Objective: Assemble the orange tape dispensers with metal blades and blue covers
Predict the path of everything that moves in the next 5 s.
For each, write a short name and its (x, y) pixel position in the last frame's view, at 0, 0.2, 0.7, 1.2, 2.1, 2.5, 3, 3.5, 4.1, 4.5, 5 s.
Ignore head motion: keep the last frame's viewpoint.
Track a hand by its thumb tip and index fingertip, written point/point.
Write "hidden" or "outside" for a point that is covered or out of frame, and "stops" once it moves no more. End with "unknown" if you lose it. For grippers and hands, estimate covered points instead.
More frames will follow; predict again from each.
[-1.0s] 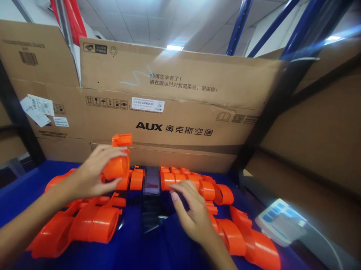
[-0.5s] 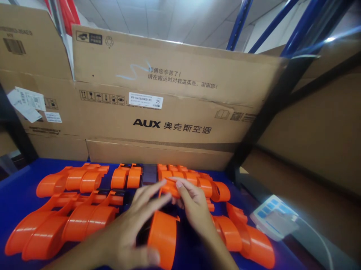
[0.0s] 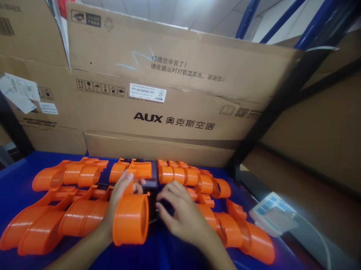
orange tape dispenser body: (131, 210) (126, 223) (128, 224) (128, 224) (139, 224) (141, 223) (143, 225) (143, 223) (146, 228) (133, 222) (134, 225)
serrated metal blade: hidden hidden hidden hidden (166, 183) (169, 179) (166, 181) (162, 177) (157, 179) (143, 170) (146, 173)
left hand: (135, 172)/(140, 180) (131, 179)/(135, 183) (134, 181)/(135, 183) (133, 181)/(134, 184) (144, 184)/(145, 185) (146, 184)/(146, 179) (147, 183)/(149, 182) (144, 182)/(144, 174) (148, 186)/(146, 174) (135, 177)/(136, 169) (137, 181)/(138, 171)
right hand: (161, 201)/(159, 201) (158, 219)/(154, 218) (158, 220)/(156, 221) (155, 221)/(155, 221) (173, 180)/(173, 183) (172, 180)/(171, 179) (169, 182)/(169, 181) (174, 181)/(171, 179) (169, 185)/(165, 186) (153, 235)/(150, 223) (151, 228)/(151, 222)

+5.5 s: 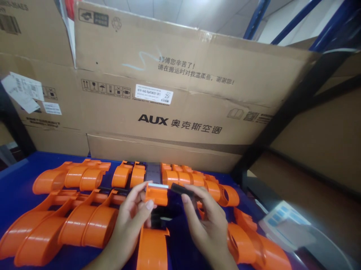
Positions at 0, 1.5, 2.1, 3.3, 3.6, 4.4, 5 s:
orange tape dispenser body: (153, 240) (152, 242) (153, 244) (151, 248) (151, 245) (152, 242) (150, 239)
black plastic strip: (183, 191) (156, 193) (157, 194) (158, 196) (157, 195) (155, 193) (153, 191)
left hand: (152, 196)/(150, 183) (157, 200)/(154, 186) (158, 201)/(153, 187) (158, 201)/(152, 186) (157, 200)/(153, 187) (159, 193)/(155, 179) (156, 196)/(154, 188)
right hand: (185, 195)/(183, 186) (175, 200)/(172, 199) (178, 205)/(177, 206) (176, 195)/(177, 197) (178, 190)/(179, 194) (172, 196)/(172, 190) (169, 202)/(170, 208)

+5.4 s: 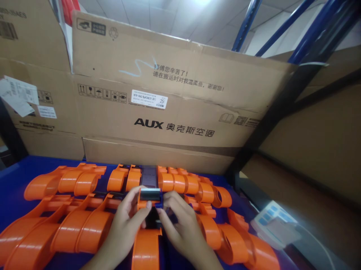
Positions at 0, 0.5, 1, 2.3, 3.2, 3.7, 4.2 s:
orange tape dispenser body: (146, 242) (147, 246) (149, 247) (153, 239) (161, 241) (172, 225) (166, 225)
black plastic strip: (150, 196) (157, 201) hidden hidden hidden hidden hidden
small blue plastic clip: (159, 203) (167, 211) (157, 211) (141, 202) (147, 211) (147, 208) (145, 214)
left hand: (152, 201)/(150, 190) (159, 208)/(153, 184) (159, 214)/(163, 196) (143, 200)/(152, 189) (148, 208)/(155, 195) (149, 203)/(144, 184) (145, 211)/(139, 182)
right hand: (162, 206)/(165, 215) (173, 203)/(169, 185) (161, 208)/(163, 202) (168, 210)/(172, 222) (170, 199)/(165, 188) (171, 205)/(167, 190) (168, 211)/(168, 188)

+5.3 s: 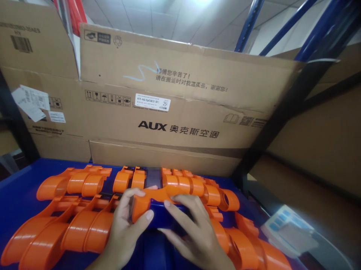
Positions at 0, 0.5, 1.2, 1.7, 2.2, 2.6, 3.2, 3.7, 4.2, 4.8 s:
orange tape dispenser body: (158, 201) (174, 207) (107, 162) (110, 171) (111, 179) stops
orange tape dispenser body: (94, 184) (94, 184) (94, 184) (92, 185) (91, 186) (90, 186) (95, 172) (151, 217) (165, 237) (140, 238)
blue plastic cover: (166, 215) (185, 202) (123, 150) hidden hidden hidden hidden hidden hidden hidden
left hand: (148, 209)/(140, 194) (164, 240)/(153, 190) (104, 155)/(105, 151) (116, 167)/(113, 162) (118, 168)/(118, 170) (106, 172)/(111, 166) (92, 178)/(105, 161) (139, 231)/(167, 208) (172, 247)/(176, 198) (147, 194)/(146, 196)
right hand: (166, 222)/(166, 202) (187, 213)/(184, 184) (207, 191)/(183, 187) (210, 191)/(184, 192) (211, 191)/(184, 194) (213, 189)/(185, 192) (211, 190)/(185, 194) (183, 194)/(177, 185) (189, 188)/(186, 197) (167, 221)/(168, 213)

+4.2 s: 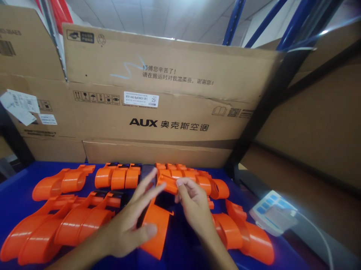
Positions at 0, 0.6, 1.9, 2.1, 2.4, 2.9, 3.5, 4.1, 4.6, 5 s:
orange tape dispenser body: (155, 224) (133, 226) (135, 227) (135, 227) (135, 228) (135, 228) (140, 229) (141, 230) (143, 230) (145, 229)
serrated metal blade: hidden hidden (163, 197) (164, 197) (164, 200) (164, 204) (169, 186) (168, 181) (168, 183) (166, 184)
left hand: (159, 230)/(163, 188) (137, 186)/(138, 188) (139, 186)/(139, 186) (139, 186)/(140, 186) (140, 187)/(140, 187) (140, 186)/(141, 185) (143, 188)/(145, 187) (143, 189)/(144, 183) (141, 189)/(143, 185) (143, 187)/(147, 187)
right hand: (177, 178)/(175, 187) (160, 211)/(160, 203) (168, 196)/(163, 199) (169, 197)/(162, 197) (165, 201)/(163, 201) (168, 196)/(162, 197) (175, 183)/(175, 177) (174, 183)/(175, 178) stops

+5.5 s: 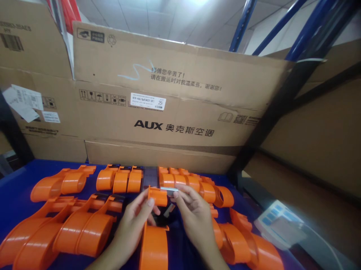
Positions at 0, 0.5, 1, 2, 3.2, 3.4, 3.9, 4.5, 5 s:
orange tape dispenser body: (155, 240) (158, 240) (134, 233) (141, 233) (153, 242) (151, 241) (144, 236) (146, 236) (147, 238)
serrated metal blade: (169, 191) (159, 187) (145, 177) (149, 180) (158, 190) (157, 189) (149, 183) stops
black plastic strip: hidden hidden hidden hidden (161, 196) (157, 194) (149, 188) (148, 189) (150, 192)
left hand: (153, 196)/(156, 195) (155, 200)/(157, 188) (139, 185)/(143, 197) (143, 188)/(144, 195) (158, 205)/(155, 191) (156, 201)/(154, 192) (150, 194)/(147, 194) (150, 194)/(149, 194) (152, 195)/(151, 195)
right hand: (174, 191)/(174, 183) (170, 209)/(172, 181) (169, 198)/(163, 192) (170, 202)/(167, 198) (168, 200)/(163, 192) (170, 200)/(166, 186) (166, 197)/(165, 199) (170, 187)/(167, 187) (168, 196)/(170, 194)

